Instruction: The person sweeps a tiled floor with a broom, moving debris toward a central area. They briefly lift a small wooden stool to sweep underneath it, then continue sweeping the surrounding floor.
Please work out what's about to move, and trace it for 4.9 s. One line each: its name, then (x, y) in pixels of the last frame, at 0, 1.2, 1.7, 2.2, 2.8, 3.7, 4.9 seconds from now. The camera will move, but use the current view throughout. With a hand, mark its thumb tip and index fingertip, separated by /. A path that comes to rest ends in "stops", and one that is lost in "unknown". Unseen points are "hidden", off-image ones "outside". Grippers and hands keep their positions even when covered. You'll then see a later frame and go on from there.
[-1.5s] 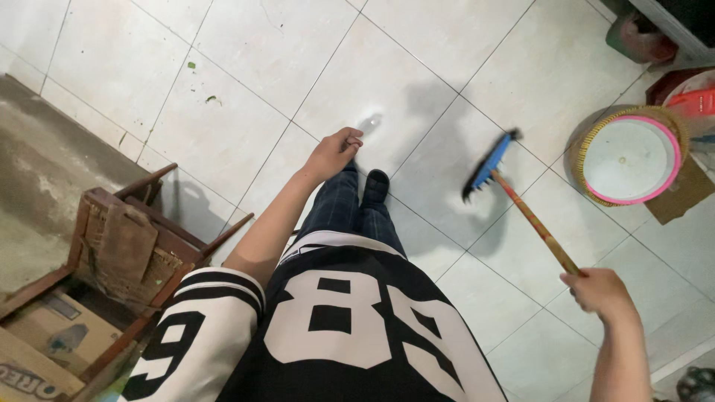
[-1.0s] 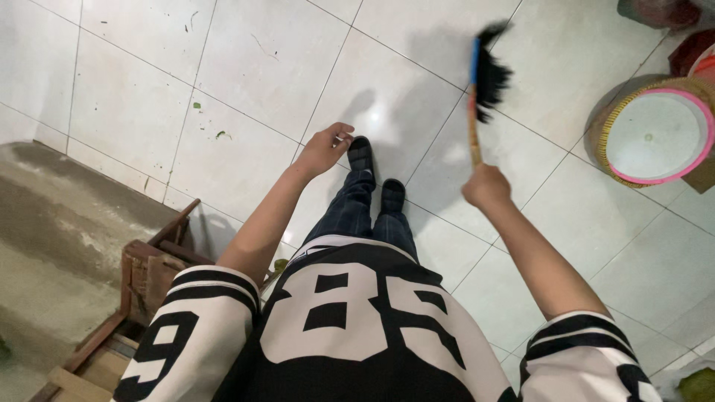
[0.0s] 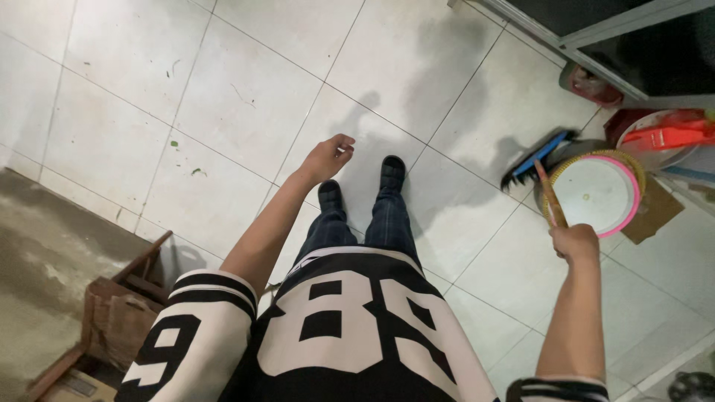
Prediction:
broom with blue head and patterned handle: (545, 184) (361, 61) (308, 118) (242, 36) outside outside outside
left hand: (348, 153)/(351, 142) (296, 155)/(295, 144) (204, 132)/(204, 122) (194, 123)/(195, 113) (219, 34)/(220, 28) outside outside
right hand: (553, 232)/(560, 246) (476, 112)/(485, 102) (347, 153)/(359, 157) (347, 87)/(347, 87) (418, 14)/(431, 19) outside outside

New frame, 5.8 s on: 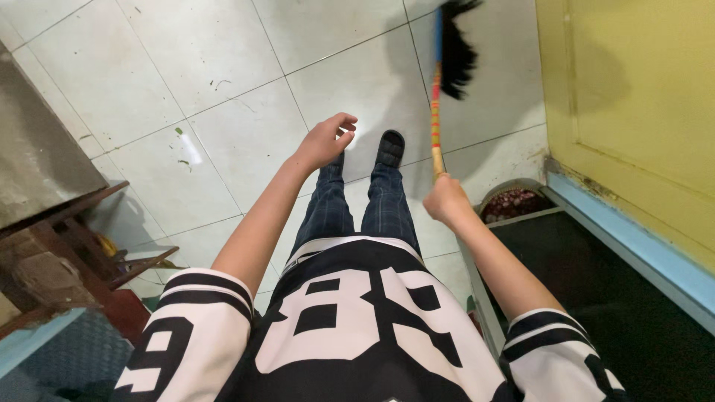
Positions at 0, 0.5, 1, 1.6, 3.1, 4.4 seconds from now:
broom with blue head and patterned handle: (437, 100) (412, 82) (467, 35) (263, 78) (387, 159) outside
left hand: (351, 134)/(354, 121) (321, 136)/(322, 123) (319, 136)/(318, 123) (289, 168)/(288, 157) (242, 216)/(243, 207) outside
right hand: (434, 194)/(441, 186) (508, 186)/(522, 172) (482, 101)/(492, 98) (341, 105)/(343, 101) (453, 227)/(467, 229) outside

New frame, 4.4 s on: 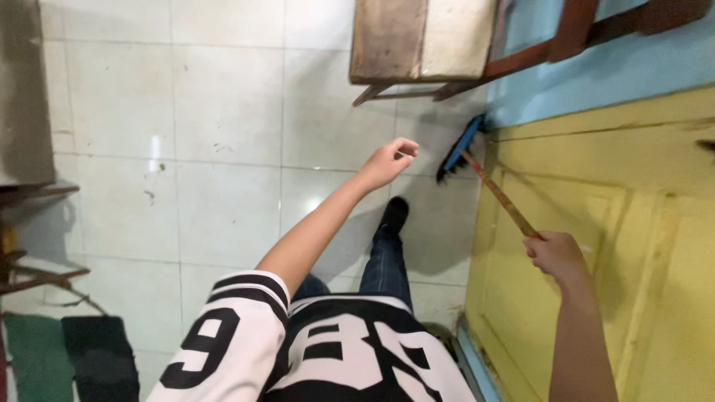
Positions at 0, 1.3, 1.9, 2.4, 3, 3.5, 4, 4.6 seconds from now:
broom with blue head and patterned handle: (487, 182) (514, 112) (529, 81) (436, 21) (466, 81) (467, 28) (460, 84) (483, 146)
wooden chair with two-plank seat: (447, 45) outside outside outside outside outside (331, 9) (344, 15)
left hand: (409, 159)/(414, 149) outside outside outside unknown
right hand: (528, 240)/(527, 246) (543, 154)/(547, 163) (589, 151)/(578, 162) (472, 77)/(468, 86) (520, 139)/(528, 153) (516, 87)/(521, 110) (534, 129)/(548, 140) (558, 220)/(571, 239)

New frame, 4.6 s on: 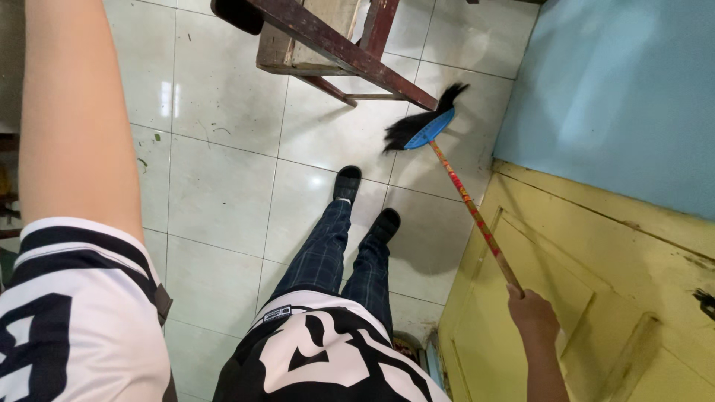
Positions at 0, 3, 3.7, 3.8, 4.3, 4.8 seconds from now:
broom with blue head and patterned handle: (460, 190) (471, 230) (499, 234) (498, 239) (472, 246) (506, 229)
wooden chair with two-plank seat: (324, 36) (368, 60) (438, 63) (442, 63) (440, 75) (448, 77)
left hand: (135, 130)/(132, 140) (373, 16)/(364, 25) (590, 100)/(587, 85) (594, 107)/(596, 91) (575, 131)/(587, 82) (369, 183)/(361, 166)
right hand: (511, 287)/(521, 306) (540, 329)/(553, 355) (507, 301)/(506, 302) (499, 299)/(500, 298) (497, 328)/(497, 309) (529, 304)/(533, 289)

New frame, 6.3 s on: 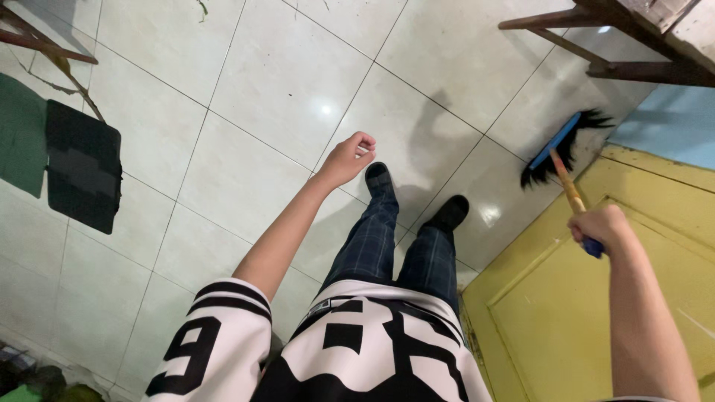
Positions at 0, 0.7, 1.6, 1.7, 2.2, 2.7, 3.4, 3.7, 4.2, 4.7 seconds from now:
broom with blue head and patterned handle: (564, 176) (487, 79) (500, 121) (522, 167) (417, 77) (503, 160) (342, 99) (357, 45) (358, 111) (328, 165)
left hand: (373, 153)/(371, 144) (381, 140)/(380, 131) (370, 138)/(367, 131) (369, 137)/(366, 131) (347, 145)/(345, 141) (337, 144)/(334, 140) (312, 156)/(307, 151) (334, 151)/(332, 146) (403, 96)/(411, 95) (355, 156)/(363, 154)
right hand: (570, 221)/(578, 234) (526, 177)/(523, 160) (559, 231)/(567, 211) (570, 255)/(585, 263) (437, 139)/(438, 141) (554, 258)/(562, 255) (368, 153)/(370, 153) (404, 105)/(401, 110) (492, 77)/(508, 88) (355, 150)/(362, 151)

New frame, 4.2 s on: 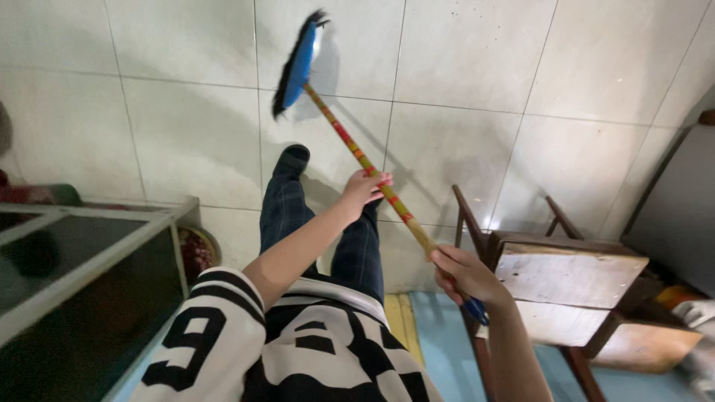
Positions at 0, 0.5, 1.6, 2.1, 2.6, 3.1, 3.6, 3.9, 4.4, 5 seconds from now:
broom with blue head and patterned handle: (357, 154) (282, 127) (365, 104) (371, 192) (437, 64) (285, 139) outside (215, 40) (180, 76) outside
left hand: (384, 172)/(386, 174) (305, 144)/(311, 149) (267, 142)/(269, 135) (285, 177)/(288, 171) (295, 152)/(297, 146) (236, 104)/(240, 100) (225, 90)/(232, 87) (226, 81)/(227, 74) (190, 111)/(195, 106) (231, 6)/(238, 4)
right hand: (435, 255)/(432, 267) (319, 160)/(320, 162) (462, 158)/(449, 153) (431, 208)/(424, 202) (509, 133)/(506, 114) (325, 150)/(330, 140) (387, 7)/outside (309, 63)/(308, 58) (220, 76)/(231, 77) outside

